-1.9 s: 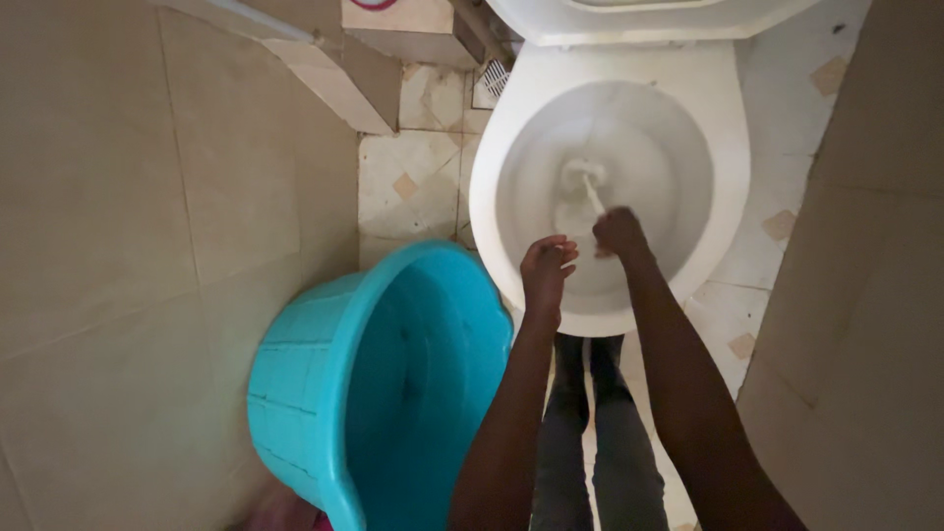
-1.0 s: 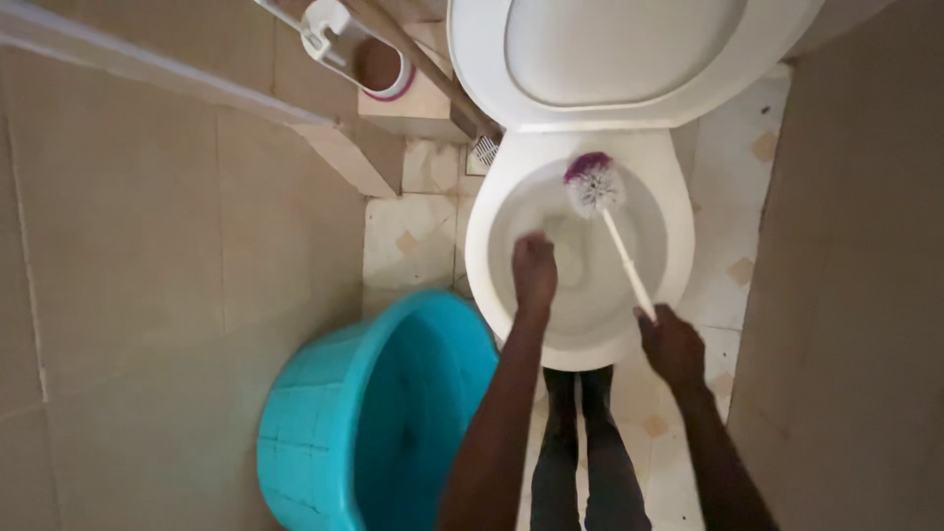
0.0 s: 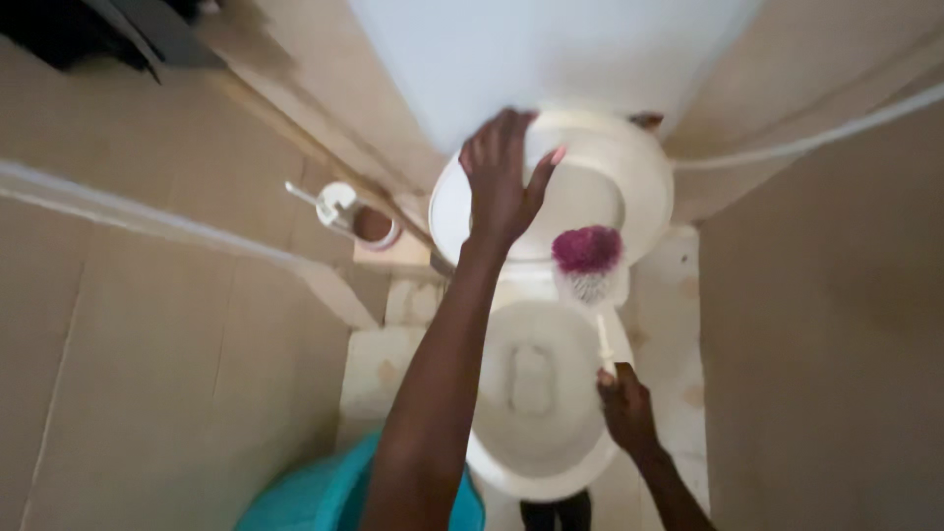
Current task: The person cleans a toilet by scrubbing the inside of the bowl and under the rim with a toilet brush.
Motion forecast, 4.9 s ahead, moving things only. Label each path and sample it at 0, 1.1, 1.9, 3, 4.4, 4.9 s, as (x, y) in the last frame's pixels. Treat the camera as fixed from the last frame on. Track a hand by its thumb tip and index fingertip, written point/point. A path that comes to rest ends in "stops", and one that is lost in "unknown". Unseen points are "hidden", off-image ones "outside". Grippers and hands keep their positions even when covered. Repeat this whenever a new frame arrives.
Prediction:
white and pink toilet brush: (605, 342) (610, 338) (631, 329) (631, 330) (603, 331) (626, 330)
left hand: (562, 154)/(529, 111) (545, 136)/(498, 121) (516, 163)/(532, 117) (564, 162)/(546, 112) stops
right hand: (608, 374)/(604, 373) (598, 336)/(622, 342) (607, 318)/(631, 322) (602, 325)/(623, 329) (575, 317)/(590, 328) (620, 333)/(625, 341)

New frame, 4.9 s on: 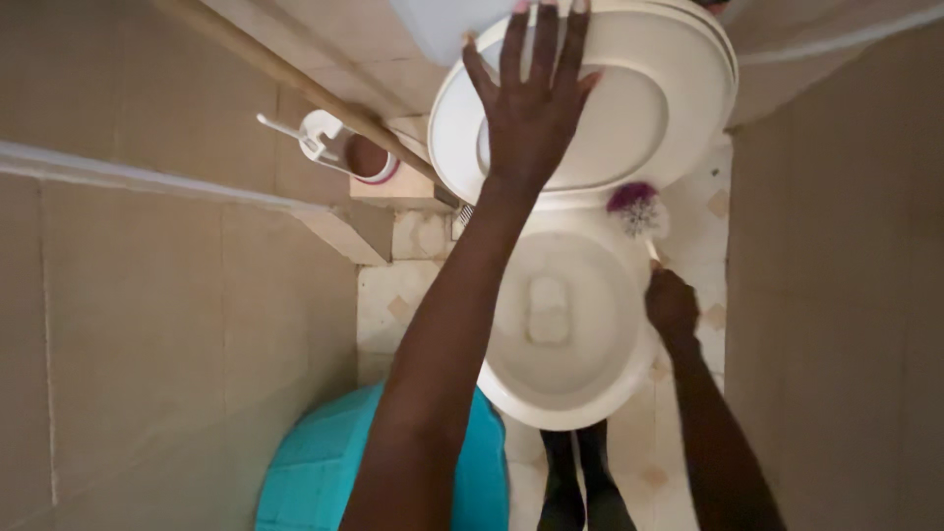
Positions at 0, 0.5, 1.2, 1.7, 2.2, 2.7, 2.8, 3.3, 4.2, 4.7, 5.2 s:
white and pink toilet brush: (658, 268) (609, 296) (566, 303) (525, 289) (515, 288) (540, 299) (531, 299) (534, 304) (626, 284) (591, 293) (603, 317)
left hand: (600, 77)/(584, 12) (499, 102)/(457, 86) (490, 115)/(462, 118) (490, 115)/(463, 116) (488, 112)/(457, 113) (486, 117)/(456, 118) (486, 119)/(455, 119) (486, 120)/(456, 121) (487, 131)/(456, 127) stops
right hand: (651, 272)/(655, 280) (595, 272)/(587, 284) (557, 280)/(565, 270) (518, 273)/(519, 272) (508, 275)/(511, 285) (541, 272)/(541, 272) (532, 276)/(533, 276) (530, 271)/(532, 271) (623, 253)/(630, 249) (585, 255)/(593, 253) (594, 281)/(606, 270)

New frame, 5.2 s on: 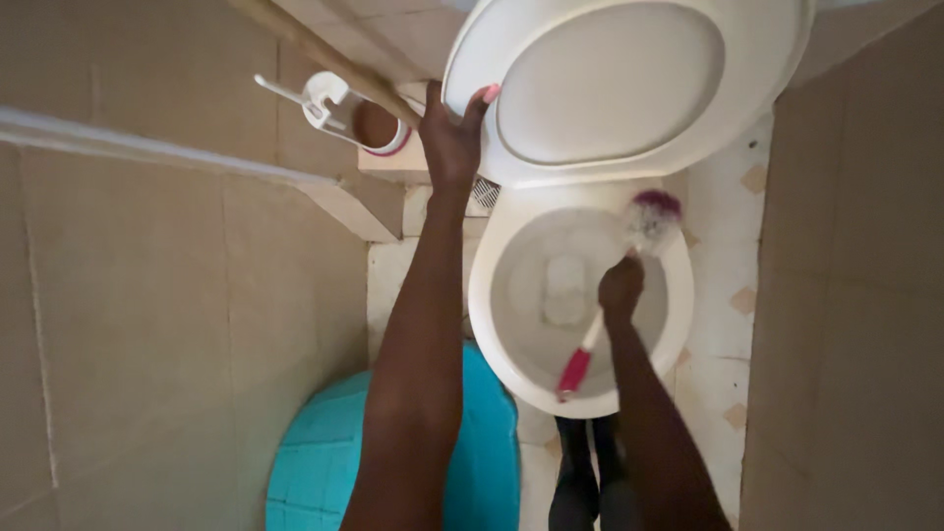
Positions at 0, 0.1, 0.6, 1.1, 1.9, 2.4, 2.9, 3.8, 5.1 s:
white and pink toilet brush: (617, 292) (599, 276) (581, 279) (630, 254) (589, 324) (587, 269) (579, 329) (588, 298) (585, 272)
left hand: (496, 88)/(462, 82) (495, 85)/(462, 81) (476, 244)/(452, 240) (485, 251)/(472, 242) (495, 381)/(503, 373) (477, 374)/(477, 369) (469, 376)/(469, 366) (474, 377)/(478, 362) (488, 354)/(480, 347)
right hand: (608, 254)/(621, 243) (603, 240)/(608, 237) (559, 252)/(571, 252) (572, 234)/(593, 238) (537, 300)/(552, 285) (541, 269)/(557, 268) (530, 304)/(547, 291) (541, 282)/(560, 279) (532, 262)/(546, 261)

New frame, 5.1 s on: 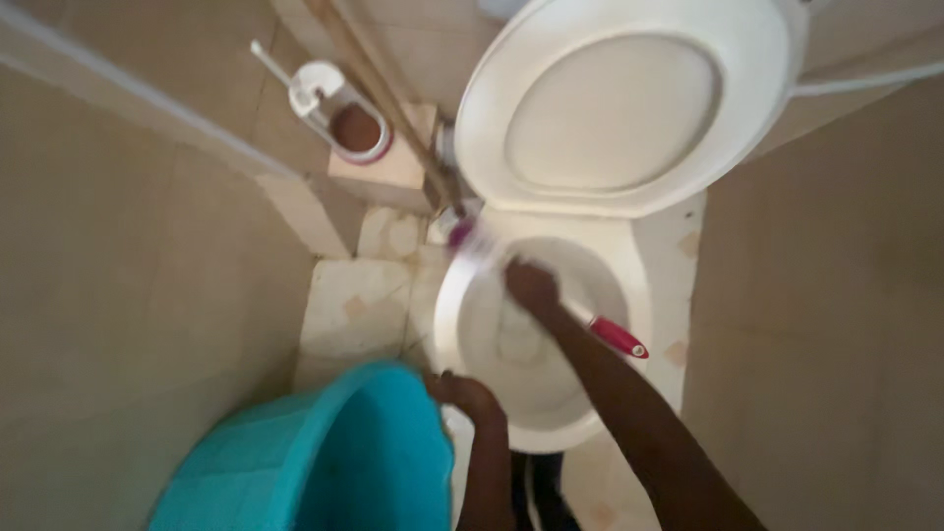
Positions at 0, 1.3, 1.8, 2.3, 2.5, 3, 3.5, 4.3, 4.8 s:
white and pink toilet brush: (546, 292) (580, 326) (556, 322) (545, 339) (545, 318) (535, 320) (547, 320) (508, 336) (527, 315)
left hand: (444, 368)/(434, 361) (561, 358)/(565, 355) (556, 365)/(550, 352) (546, 370)/(542, 363) (548, 358)/(546, 354) (541, 354)/(538, 348) (548, 351)/(543, 338) (530, 392)/(509, 342) (532, 359)/(532, 338)
right hand: (496, 277)/(508, 278) (553, 292)/(552, 299) (548, 308)/(540, 310) (542, 316)/(536, 327) (541, 297)/(538, 309) (535, 291)/(532, 302) (535, 287)/(533, 296) (485, 345)/(496, 342) (508, 339)/(516, 335)

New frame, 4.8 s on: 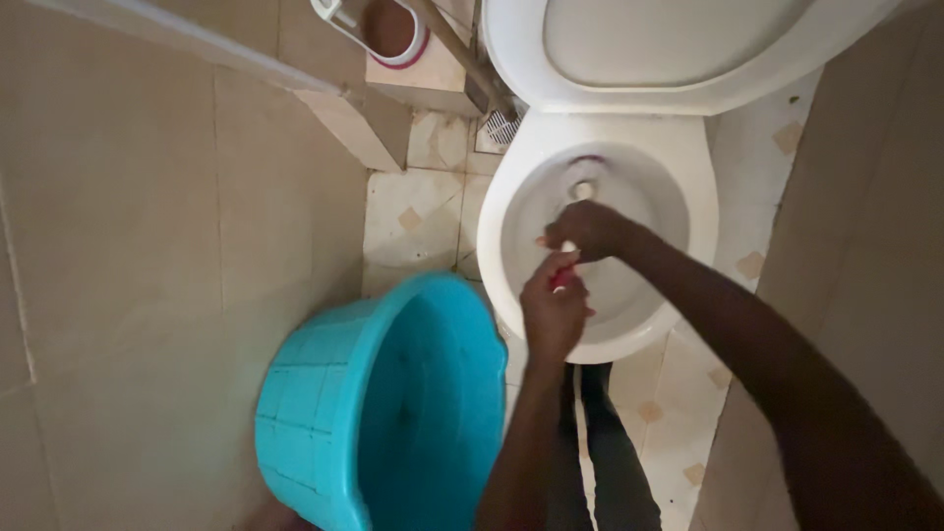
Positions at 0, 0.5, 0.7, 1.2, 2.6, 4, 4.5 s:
white and pink toilet brush: (572, 233) (591, 233) (637, 270) (654, 304) (668, 256) (738, 321) (679, 364)
left hand: (575, 278)/(576, 256) (582, 292)/(581, 271) (635, 321)/(636, 308) (682, 380)/(673, 358) (610, 314)/(593, 323) (596, 371)/(603, 366) (582, 381)/(592, 377)
right hand: (553, 257)/(561, 253) (572, 257)/(584, 248) (606, 278)/(619, 283) (623, 310)/(633, 307) (646, 251)/(632, 255) (721, 294)/(733, 291) (669, 349)/(680, 344)

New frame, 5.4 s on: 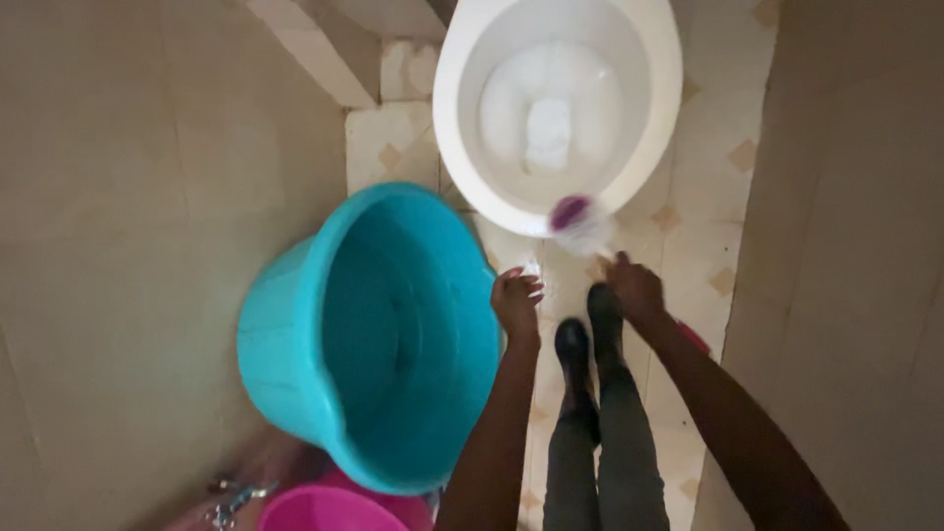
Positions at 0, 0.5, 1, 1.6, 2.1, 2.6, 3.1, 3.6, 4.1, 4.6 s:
white and pink toilet brush: (627, 280) (605, 283) (644, 252) (628, 270) (624, 252) (594, 181) (546, 160) (520, 116) (529, 112) (527, 104)
left hand: (513, 272)/(521, 267) (508, 268)/(514, 265) (507, 268)/(514, 265) (503, 267)/(510, 265) (475, 273)/(479, 269) (464, 263)/(470, 259) (454, 248)/(455, 245) (435, 237)/(428, 245) (418, 217)/(409, 229) (425, 205)/(413, 215)
right hand: (615, 255)/(631, 257) (598, 270)/(610, 276) (625, 239)/(637, 251) (605, 261)/(622, 268) (573, 249)/(597, 242) (540, 174)/(566, 175) (506, 161)/(527, 150) (480, 120)/(505, 117) (486, 113)/(513, 110) (493, 106)/(517, 111)

